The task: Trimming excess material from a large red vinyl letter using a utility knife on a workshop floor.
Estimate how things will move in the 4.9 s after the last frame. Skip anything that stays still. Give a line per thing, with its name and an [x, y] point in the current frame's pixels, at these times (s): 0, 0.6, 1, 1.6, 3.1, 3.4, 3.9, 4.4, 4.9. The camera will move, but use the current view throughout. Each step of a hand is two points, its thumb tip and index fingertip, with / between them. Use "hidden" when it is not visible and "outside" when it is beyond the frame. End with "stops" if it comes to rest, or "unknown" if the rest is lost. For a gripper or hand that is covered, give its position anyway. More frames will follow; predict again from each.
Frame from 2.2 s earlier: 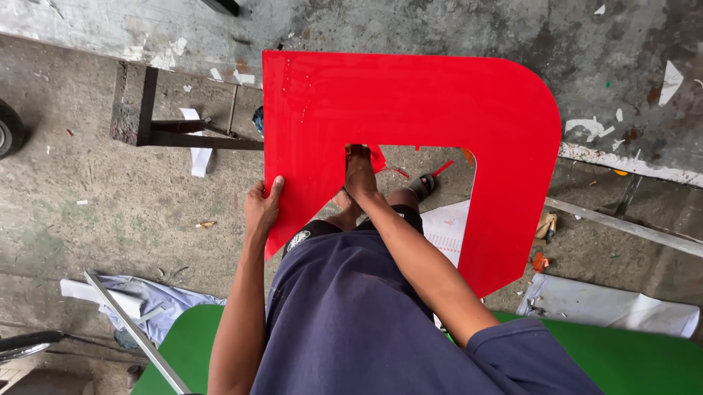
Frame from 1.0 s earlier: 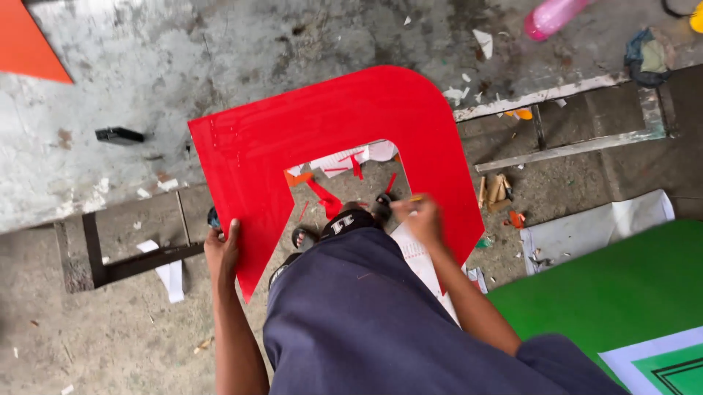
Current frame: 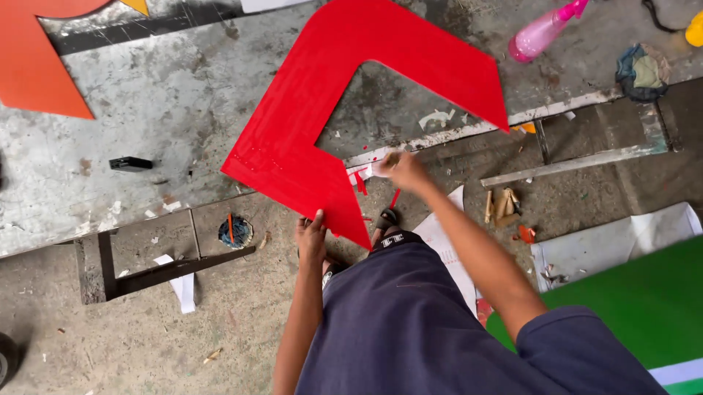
large red vinyl letter: [310, 82] [308, 95] [303, 95] [306, 104] [297, 113] [308, 105] [327, 96] stops
yellow and black utility knife: [384, 162] [375, 207] [365, 173] [355, 178] [361, 221] [357, 193] [358, 227] [354, 229] [360, 222]
left hand: [321, 211]/[313, 211] [315, 165]/[289, 154] [306, 154]/[276, 142] [303, 166]/[274, 150] [302, 166]/[273, 150] [306, 167]/[273, 150] [341, 221]/[336, 220] [332, 218]/[334, 221] [346, 205]/[352, 169]
right hand: [375, 167]/[382, 169] [353, 208]/[356, 204] [343, 174]/[355, 182] [333, 180]/[340, 185] [337, 231]/[347, 224] [340, 190]/[351, 184] [357, 230]/[354, 224] [352, 222]/[351, 217] [362, 223]/[356, 217]

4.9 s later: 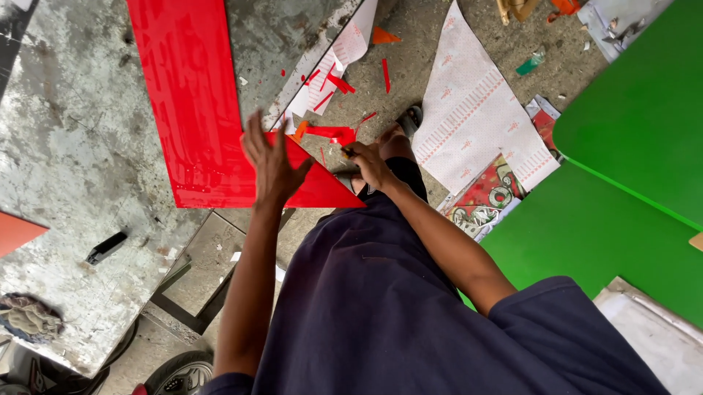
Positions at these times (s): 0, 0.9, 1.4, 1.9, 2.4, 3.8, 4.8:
large red vinyl letter: [187, 55] [193, 98] [193, 105] [194, 109] [195, 116] [197, 145] [186, 97]
yellow and black utility knife: [348, 151] [329, 157] [328, 161] [330, 162] [335, 163] [356, 179] [361, 140]
left hand: [311, 159]/[286, 119] [309, 143]/[229, 123] [311, 141]/[228, 125] [311, 141]/[229, 125] [313, 140]/[229, 124] [315, 138]/[229, 125] [304, 145]/[226, 124]
right hand: [351, 152]/[341, 149] [327, 156]/[317, 153] [329, 158]/[316, 163] [330, 159]/[323, 153] [335, 165]/[322, 164] [360, 188]/[345, 182] [350, 156]/[358, 147]

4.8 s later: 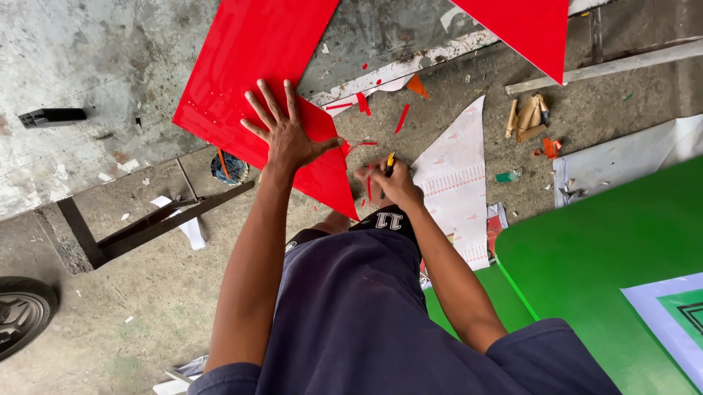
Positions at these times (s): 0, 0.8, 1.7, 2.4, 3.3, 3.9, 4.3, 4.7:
large red vinyl letter: [269, 31] [267, 40] [267, 42] [263, 43] [283, 13] [283, 29] [288, 25] [282, 33]
yellow and black utility knife: [389, 166] [355, 185] [348, 162] [367, 146] [366, 164] [370, 190] [377, 201] [370, 171]
left hand: [345, 142]/[285, 79] [322, 119]/[272, 81] [324, 119]/[271, 83] [320, 120]/[271, 84] [249, 165]/[228, 167] [258, 156]/[256, 158] [245, 153]/[247, 154] [248, 175]/[250, 176]
right hand: [371, 174]/[382, 170] [352, 190]/[344, 177] [351, 165]/[341, 149] [364, 147]/[364, 155] [336, 174]/[359, 168] [348, 204]/[365, 197] [344, 210]/[366, 208] [339, 184]/[363, 177]

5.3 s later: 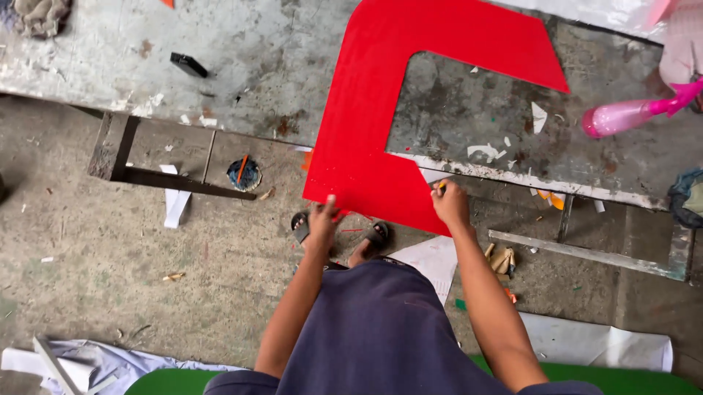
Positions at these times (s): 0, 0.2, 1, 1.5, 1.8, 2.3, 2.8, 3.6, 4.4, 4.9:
large red vinyl letter: [368, 90] [373, 85] [365, 91] [369, 64] [370, 50] [395, 63] [372, 52] outside outside outside
yellow and black utility knife: [440, 187] [428, 208] [351, 197] [374, 203] [416, 231] [434, 241] [356, 204] [348, 147] [350, 169] [420, 193]
left hand: [335, 193]/[331, 196] [303, 182]/[295, 181] [306, 183]/[306, 180] [347, 144]/[345, 134] [395, 155]/[405, 136] [402, 162]/[416, 150] [391, 91]/[401, 70] [372, 11]/outside [363, 122]/[379, 121] [365, 120]/[379, 120]
right hand: [433, 191]/[437, 190] [418, 220]/[432, 208] [351, 204]/[356, 197] [361, 205]/[377, 205] [401, 207]/[404, 219] [441, 219]/[434, 226] [361, 181]/[358, 185] [352, 115]/[358, 132] [353, 146]/[349, 155] [421, 173]/[416, 182]

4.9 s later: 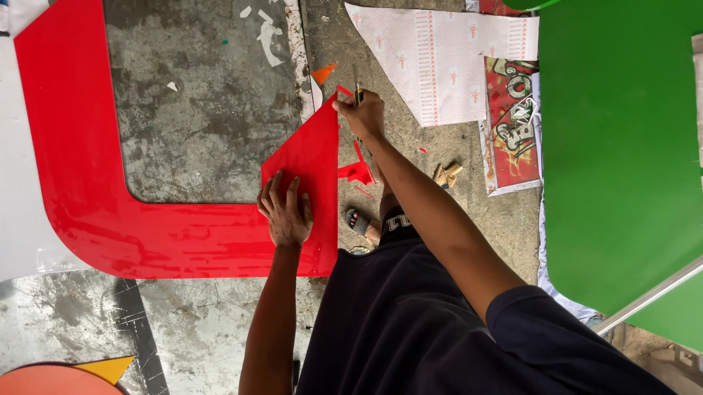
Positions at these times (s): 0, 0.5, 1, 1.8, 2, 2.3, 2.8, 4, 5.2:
large red vinyl letter: [176, 240] [179, 237] [182, 236] [181, 241] [187, 246] [204, 232] [201, 224] [218, 212] [210, 221]
yellow and black utility knife: [357, 97] [356, 86] [355, 188] [351, 262] [357, 235] [369, 219] [373, 204] [365, 153] [358, 158]
left hand: [303, 195]/[297, 179] [304, 194]/[299, 177] [304, 192]/[299, 177] [305, 191]/[299, 176] [305, 191]/[299, 176] [317, 164]/[308, 148] [315, 158]/[306, 142] [348, 149]/[346, 144] [323, 165]/[319, 151]
right hand: [333, 102]/[344, 105] [332, 91]/[345, 95] [330, 189]/[344, 188] [330, 269]/[339, 261] [332, 251]/[336, 231] [348, 229]/[352, 217] [349, 217]/[360, 212] [361, 159]/[358, 155] [351, 161]/[349, 150]

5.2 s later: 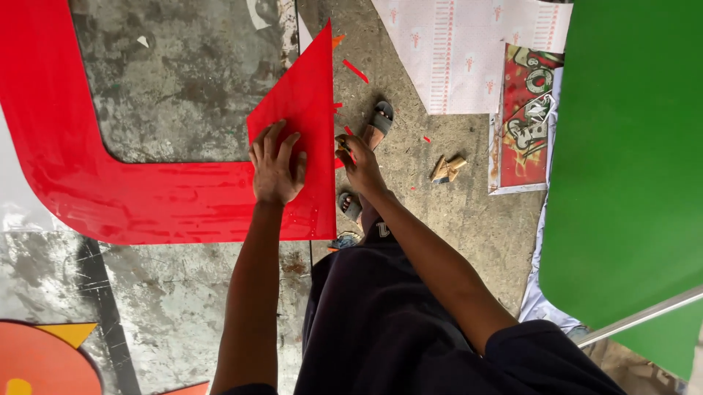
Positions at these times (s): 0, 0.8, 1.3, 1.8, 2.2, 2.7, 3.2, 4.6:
yellow and black utility knife: [343, 147] [340, 159] [343, 220] [363, 195] [340, 166] [334, 141] [365, 158] [338, 180]
right hand: [335, 150]/[333, 138] [332, 164]/[324, 158] [339, 226]/[330, 222] [357, 199]/[360, 202] [334, 171]/[335, 158] [332, 139]/[326, 127] [357, 159]/[357, 173] [343, 187]/[331, 175]

